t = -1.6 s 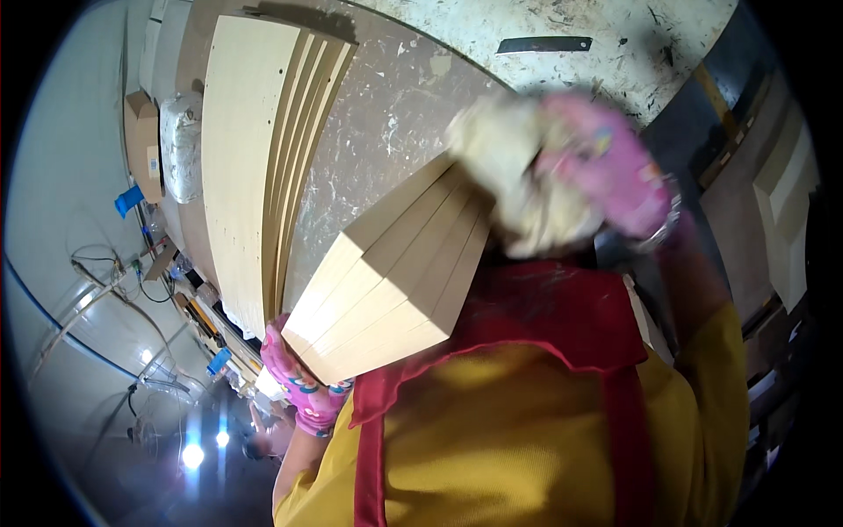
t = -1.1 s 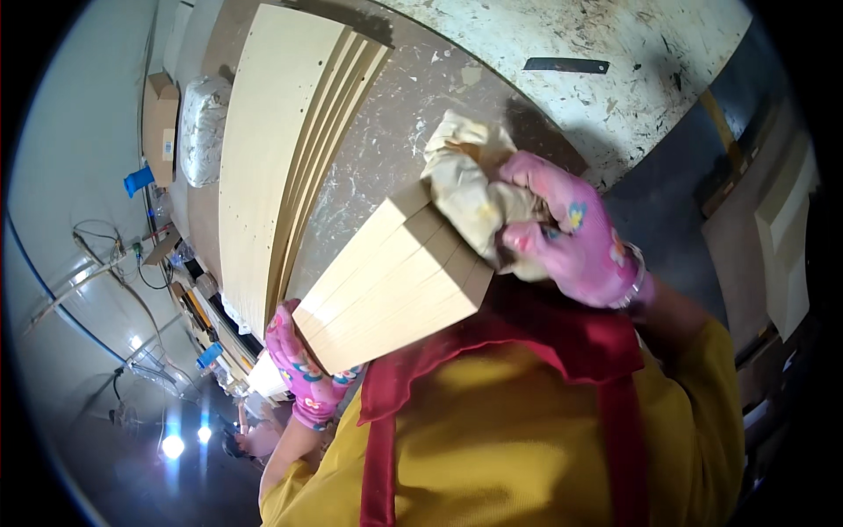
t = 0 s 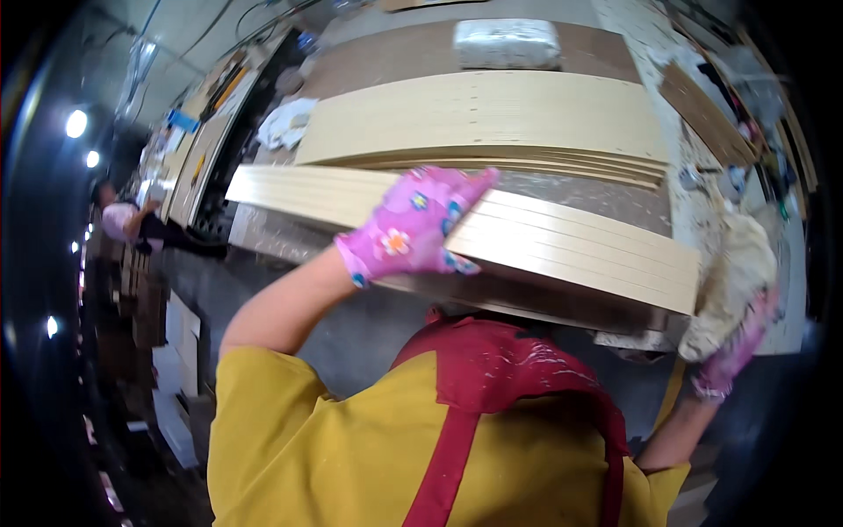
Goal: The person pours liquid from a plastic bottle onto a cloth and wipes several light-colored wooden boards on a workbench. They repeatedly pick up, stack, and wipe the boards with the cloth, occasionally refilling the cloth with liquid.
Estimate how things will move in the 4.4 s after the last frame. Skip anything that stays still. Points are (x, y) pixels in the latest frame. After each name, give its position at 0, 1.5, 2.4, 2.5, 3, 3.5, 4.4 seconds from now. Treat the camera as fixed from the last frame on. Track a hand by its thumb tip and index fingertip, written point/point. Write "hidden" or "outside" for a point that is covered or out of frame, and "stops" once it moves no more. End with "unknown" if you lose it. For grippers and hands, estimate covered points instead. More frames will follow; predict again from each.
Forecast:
stack of light wooden boards: (474, 237) (453, 225) (462, 221) (462, 221) (428, 223) (406, 208) (375, 201)
cream wiping cloth: (728, 283) (501, 240) (442, 220) (439, 218) (537, 257) (557, 247) (451, 203)
left hand: (467, 265)/(485, 173) (464, 217)/(492, 193) (404, 220)/(424, 181) (403, 220)/(422, 182) (499, 240)/(529, 218) (513, 261)/(545, 237) (374, 189)/(370, 152)
right hand: (747, 292)/(754, 261) (597, 229)/(627, 214) (556, 238)/(580, 197) (550, 240)/(572, 197) (591, 230)/(610, 198) (606, 232)/(613, 198) (626, 232)/(637, 205)

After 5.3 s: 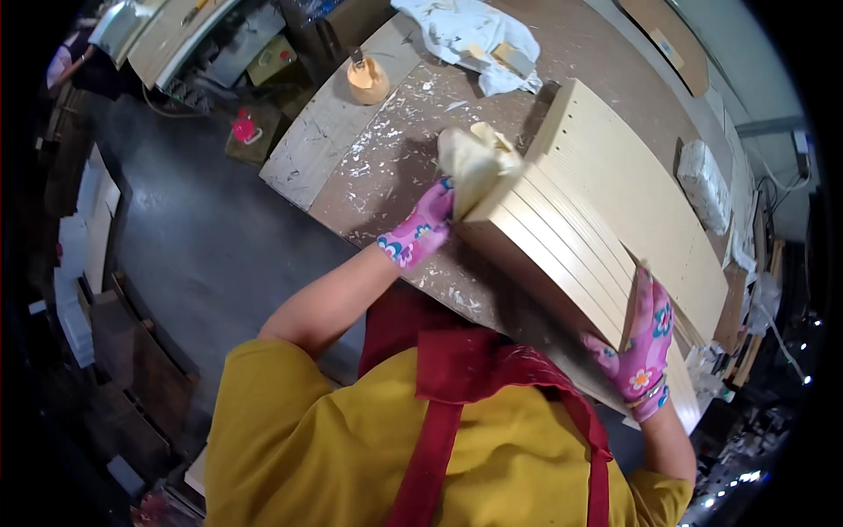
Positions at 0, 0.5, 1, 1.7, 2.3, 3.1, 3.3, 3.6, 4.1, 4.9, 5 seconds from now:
stack of light wooden boards: (566, 263) (574, 276) (585, 294) (534, 269) (567, 300) (565, 291) (608, 322) (604, 309) (568, 300) (530, 356) (548, 363)
cream wiping cloth: (474, 165) (401, 117) (503, 151) (485, 153) (393, 245) (369, 271) (464, 289) (462, 247) (420, 248) (408, 249) (390, 245)
left hand: (465, 173)/(474, 154) (384, 140)/(388, 119) (492, 184)/(501, 170) (468, 185)/(482, 178) (383, 289)/(391, 257) (364, 283)/(364, 270) (422, 302)/(426, 273) (431, 299)/(429, 274) (420, 289)/(417, 249) (421, 370)/(427, 286) (410, 357)/(405, 267)
right hand: (588, 339)/(644, 270) (599, 368)/(658, 301) (598, 376)/(659, 302) (576, 365)/(637, 285) (585, 385)/(630, 323) (615, 373)/(650, 335) (623, 370)/(655, 334) (624, 369)/(652, 335) (628, 364)/(650, 332) (554, 393)/(588, 328) (554, 391)/(593, 330)

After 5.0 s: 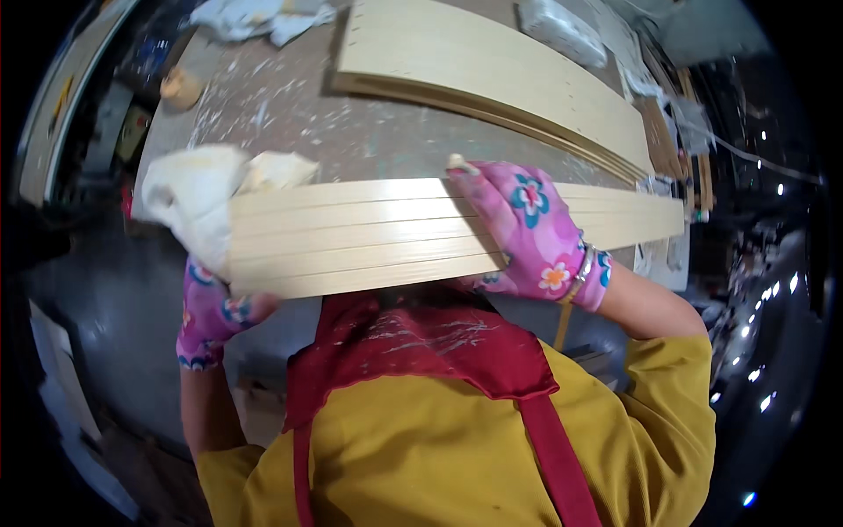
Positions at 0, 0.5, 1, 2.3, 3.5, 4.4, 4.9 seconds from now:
stack of light wooden boards: (428, 235) (515, 222) (567, 210) (497, 186) (543, 189) (581, 188) (595, 189)
cream wiping cloth: (204, 195) (172, 194) (220, 206) (432, 143) (415, 159) (528, 153) (606, 164)
left hand: (269, 295)/(239, 215) (143, 250)/(154, 199) (173, 243)/(229, 187) (439, 171)/(421, 154) (430, 180)/(398, 169) (530, 172)/(521, 153) (609, 173)/(596, 162)
right hand: (469, 270)/(456, 172) (614, 246)/(628, 182) (629, 229)/(628, 174) (598, 225)/(613, 152) (598, 220)/(616, 151) (643, 216)/(661, 167) (639, 216)/(660, 165)

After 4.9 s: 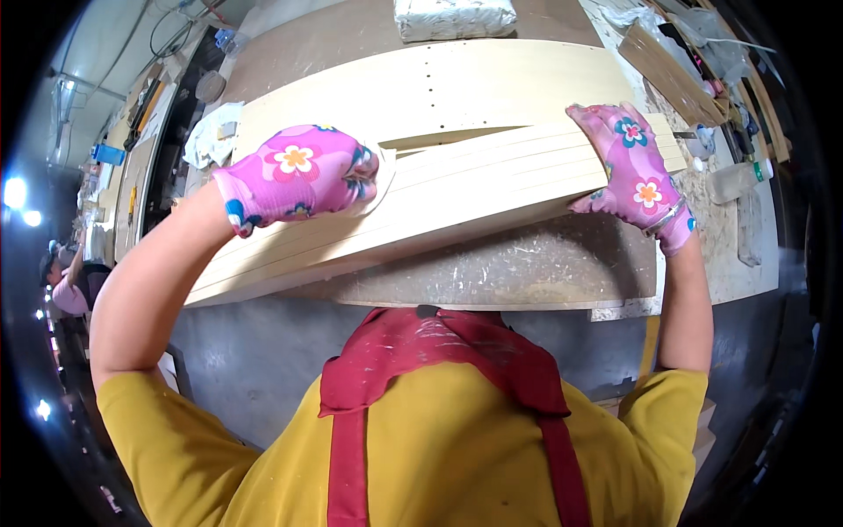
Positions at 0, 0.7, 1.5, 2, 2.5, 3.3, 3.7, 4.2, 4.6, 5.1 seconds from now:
stack of light wooden boards: (441, 198) (440, 211) (443, 208) (420, 229) (455, 188) (440, 204) stops
cream wiping cloth: (375, 174) (561, 155) (536, 124) (619, 142) (409, 58) (396, 90) (397, 86) (404, 83) (523, 98) (534, 144)
left hand: (366, 188)/(357, 180) (538, 155)/(526, 137) (497, 170)/(513, 130) (563, 166)/(586, 151) (429, 121)/(415, 97) (407, 133)/(402, 116) (410, 135)/(405, 114) (399, 123)/(396, 95) (444, 226)/(437, 118) (446, 224)/(429, 128)
right hand: (575, 207)/(575, 107) (574, 200)/(574, 105) (576, 202)/(580, 109) (571, 210)/(588, 116) (570, 209)/(579, 110) (555, 170)/(550, 112) (541, 169)/(537, 108) (450, 98)/(449, 60) (554, 109)/(541, 89) (563, 153)/(552, 126)

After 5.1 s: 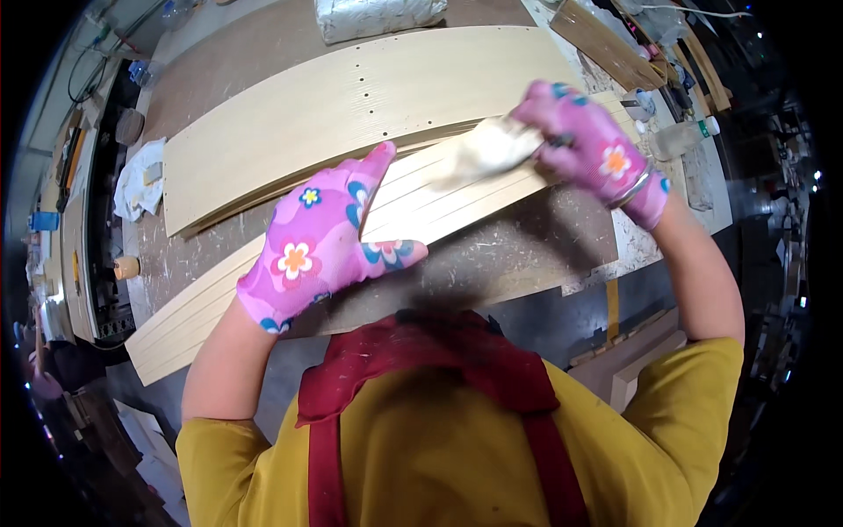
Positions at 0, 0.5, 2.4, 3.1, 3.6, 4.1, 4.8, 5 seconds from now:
stack of light wooden boards: (395, 217) (425, 198) (205, 342) stops
cream wiping cloth: (494, 149) (535, 58) (376, 102) (179, 261) (152, 257) (183, 254) stops
clear plastic bottle with white cap: (682, 138) (682, 138) hidden (269, 185) (235, 246) (226, 246) (210, 230) (176, 233)
left hand: (417, 250)/(379, 147) (430, 258)/(378, 125) (381, 163)/(371, 153) (160, 297)/(182, 297) (133, 266)/(146, 247) (161, 286)/(169, 240) (195, 296)/(192, 234) (159, 296)/(150, 246)
right hand: (526, 155)/(511, 128) (546, 89)/(553, 65) unknown

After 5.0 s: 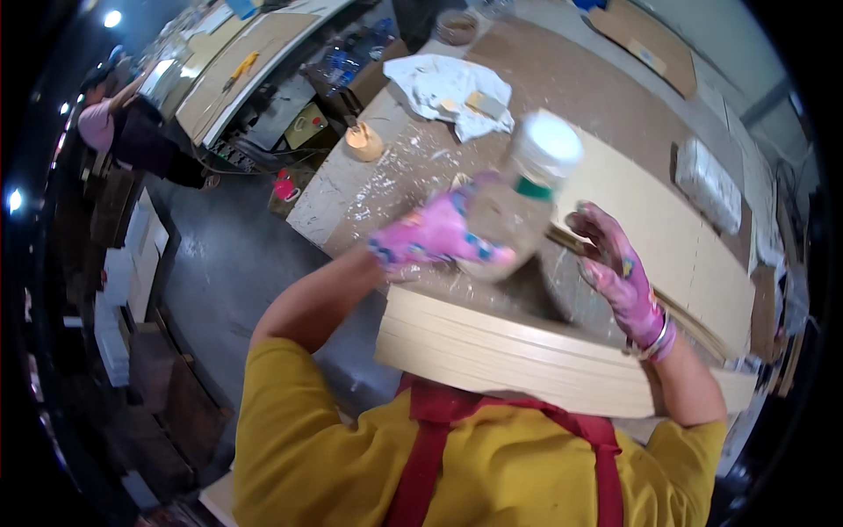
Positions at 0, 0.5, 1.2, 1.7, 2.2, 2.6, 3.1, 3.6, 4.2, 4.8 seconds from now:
stack of light wooden boards: (527, 356) (525, 366) (534, 365) (535, 363) (535, 361) (536, 361) (533, 361) (536, 357) (539, 358) (508, 353)
cream wiping cloth: (464, 187) (464, 187) (464, 187) (464, 187) (464, 187) (464, 187) (464, 187) (464, 187) (464, 187) (491, 227)
clear plastic bottle with white cap: (516, 204) (406, 248) (418, 232) (429, 216) (425, 214) (426, 216) (414, 205) (410, 237) (486, 90) (493, 118)
left hand: (504, 266)/(513, 198) (386, 279)/(391, 224) (387, 239)/(412, 207) (406, 215)/(429, 196) (396, 209)/(432, 187) (392, 212)/(435, 187) (378, 212)/(420, 175) (386, 260)/(400, 208) (499, 112)/(477, 72) (481, 215)/(496, 165)
right hand: (584, 277)/(582, 210) (526, 414)/(502, 321) (528, 407)/(498, 340) (529, 396)/(501, 336) (524, 388)/(500, 327) (521, 382)/(501, 321) (521, 384)/(498, 321) (531, 388)/(508, 324) (532, 390)/(503, 325) (536, 393)/(499, 324)

